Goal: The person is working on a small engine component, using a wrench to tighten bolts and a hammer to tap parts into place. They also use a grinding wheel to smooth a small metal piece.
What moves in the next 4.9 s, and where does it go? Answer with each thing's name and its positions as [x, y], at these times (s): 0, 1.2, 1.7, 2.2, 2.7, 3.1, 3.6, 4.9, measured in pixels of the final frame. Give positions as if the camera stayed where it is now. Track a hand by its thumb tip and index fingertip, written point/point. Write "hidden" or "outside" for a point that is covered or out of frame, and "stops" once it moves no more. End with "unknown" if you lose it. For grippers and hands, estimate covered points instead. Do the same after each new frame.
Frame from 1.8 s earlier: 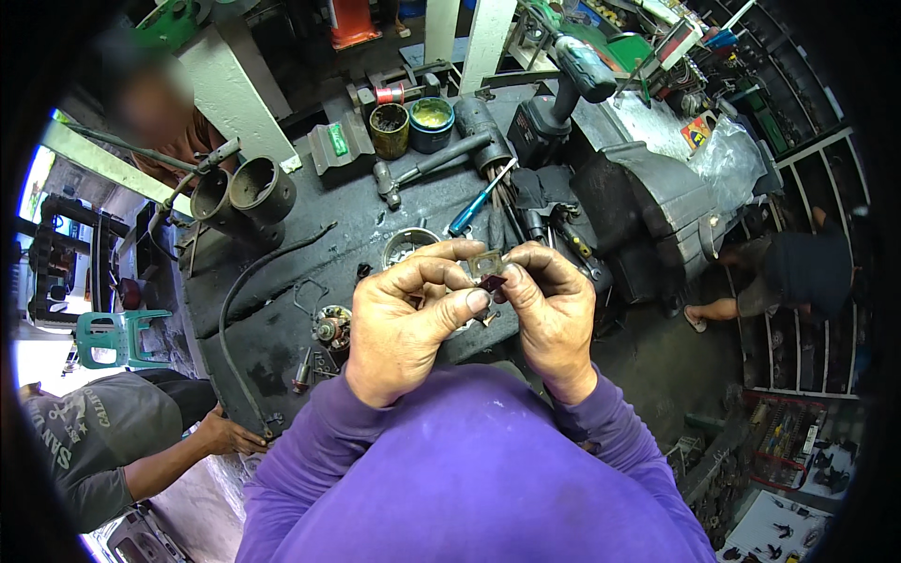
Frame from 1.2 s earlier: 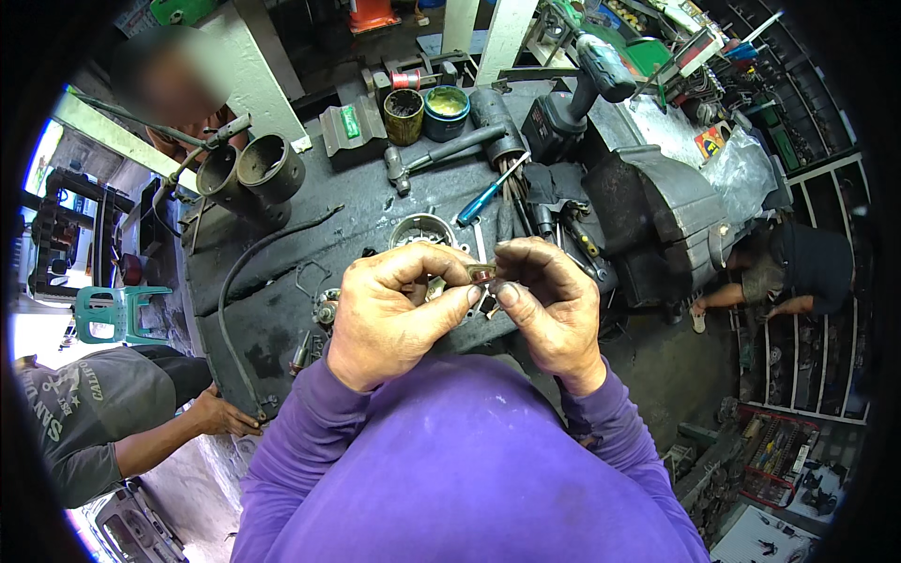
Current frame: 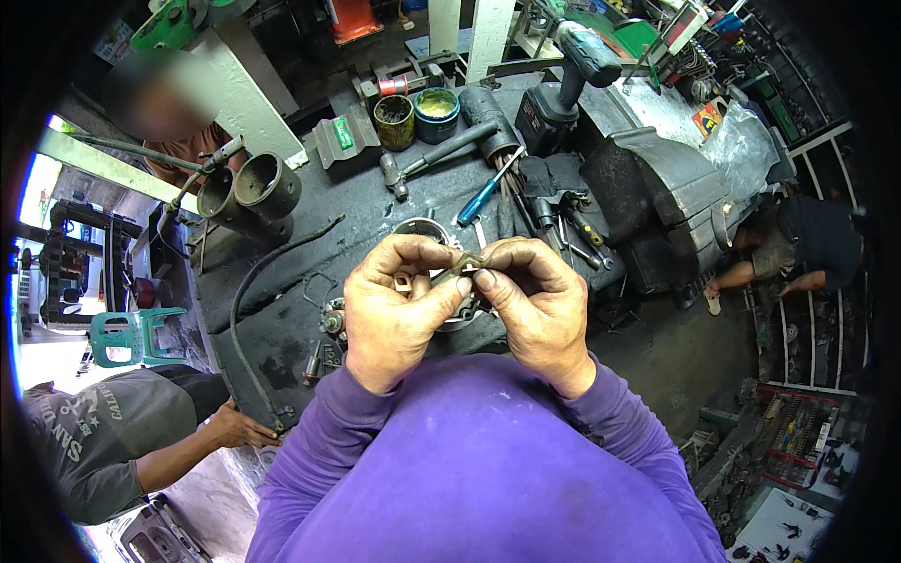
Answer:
aluminium starter motor housing: [425, 242] [425, 242] [425, 242] [465, 271] [463, 280] [464, 280] [452, 277] [434, 283]
small square insulator plate: [462, 267] [462, 289] [468, 288] hidden hidden hidden hidden [448, 293]
small copper contact: [403, 283] hidden hidden hidden hidden hidden hidden [411, 317]
left hand: [462, 284]/[444, 253] [451, 299]/[449, 281] [446, 308]/[459, 283] [444, 296]/[462, 278] [452, 285]/[454, 273] [457, 275]/[462, 254] [451, 274]/[446, 230] [412, 330]/[408, 303]
right hand: [478, 280]/[483, 269] [477, 304]/[480, 295] [489, 306]/[493, 288] [511, 289]/[516, 278] [482, 280]/[473, 274] [477, 282]/[468, 277] [473, 279]/[463, 276] [516, 263]/[511, 254]

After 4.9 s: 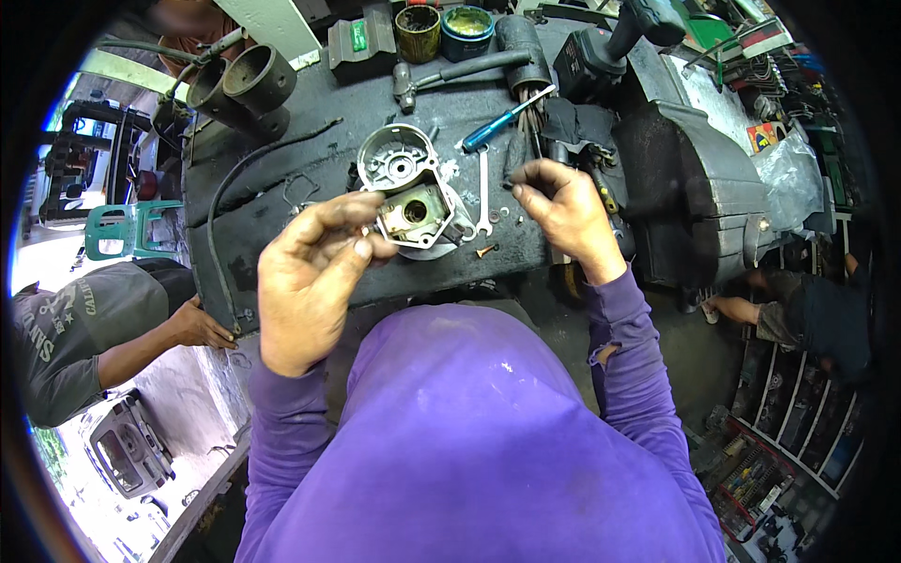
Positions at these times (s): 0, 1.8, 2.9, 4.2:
small copper contact: [366, 232] [536, 320] [582, 288] [519, 260]
left hand: [364, 247]/[367, 215] [535, 336]/[508, 273] [577, 299]/[569, 258] [509, 270]/[509, 249]
right hand: [513, 202]/[510, 192] [545, 341]/[543, 329] [596, 296]/[581, 284] [526, 266]/[533, 258]

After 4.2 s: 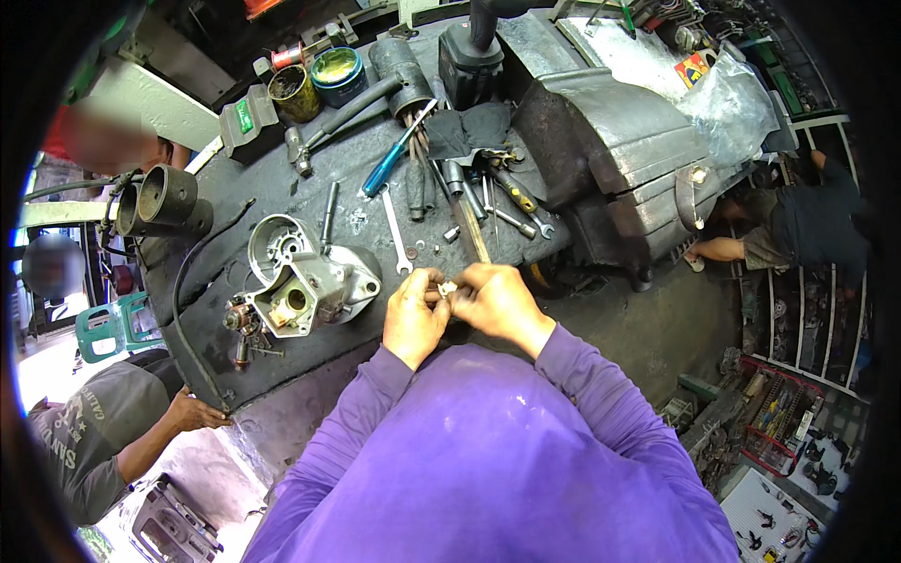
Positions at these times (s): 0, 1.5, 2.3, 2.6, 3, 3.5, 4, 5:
small copper contact: [446, 289] [630, 192] [628, 195] [630, 196] [631, 199] [629, 196] [627, 196] [626, 187]
steel vise handle bar: hidden [674, 281] [594, 266] [725, 248] [725, 290] [654, 244] [527, 294] [706, 241]
left hand: [441, 299]/[435, 280] [595, 200]/[605, 177] [596, 191]/[601, 172] [596, 189]/[607, 173] [593, 194]/[606, 177] [586, 196]/[600, 179] [584, 194]/[597, 177] [599, 194]/[588, 127]
right hand: [452, 294]/[459, 282] [709, 201]/[707, 194] [596, 255]/[587, 244] [693, 244]/[715, 216] [680, 291]/[695, 274] [661, 236]/[668, 219] [516, 315]/[509, 302] [728, 222]/[732, 217]

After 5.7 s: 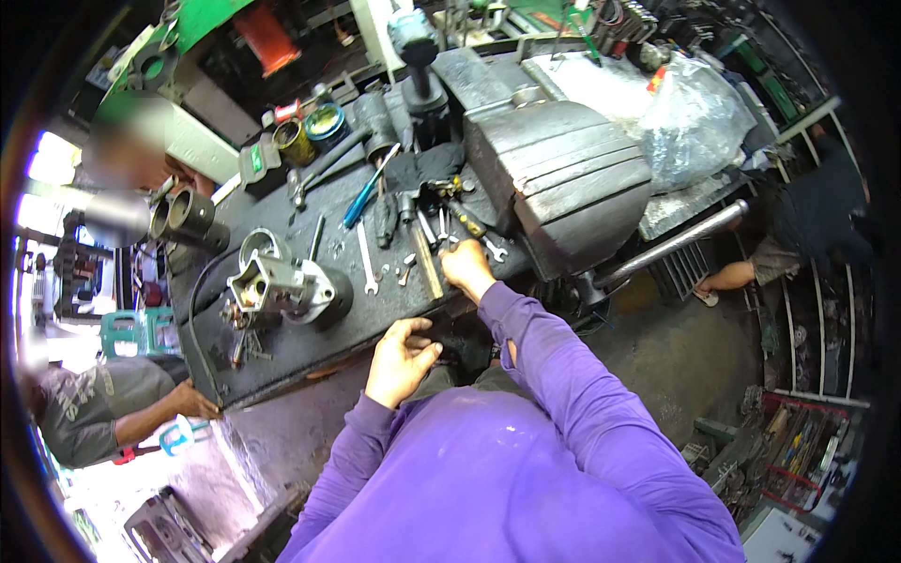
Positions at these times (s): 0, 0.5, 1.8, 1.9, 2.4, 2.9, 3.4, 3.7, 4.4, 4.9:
flat metal file: [453, 245] [549, 243] [540, 242] [544, 249] [543, 245] [534, 243] [529, 230] stops
left hand: [437, 348]/[426, 325] [465, 264]/[458, 234] [534, 228]/[501, 215] [540, 237]/[502, 219] [539, 227]/[510, 226] [542, 239]/[523, 245] [519, 206]/[523, 225] [527, 218]/[520, 219] [541, 220]/[532, 220] [524, 218]/[535, 249]
right hand: [438, 252]/[452, 262] [575, 296]/[573, 262] [568, 293]/[569, 269] [572, 288]/[576, 265] [574, 276]/[574, 241] [557, 277]/[561, 256] [551, 268]/[557, 249] [547, 260]/[555, 249] [561, 272]/[565, 254] [550, 257]/[558, 255]

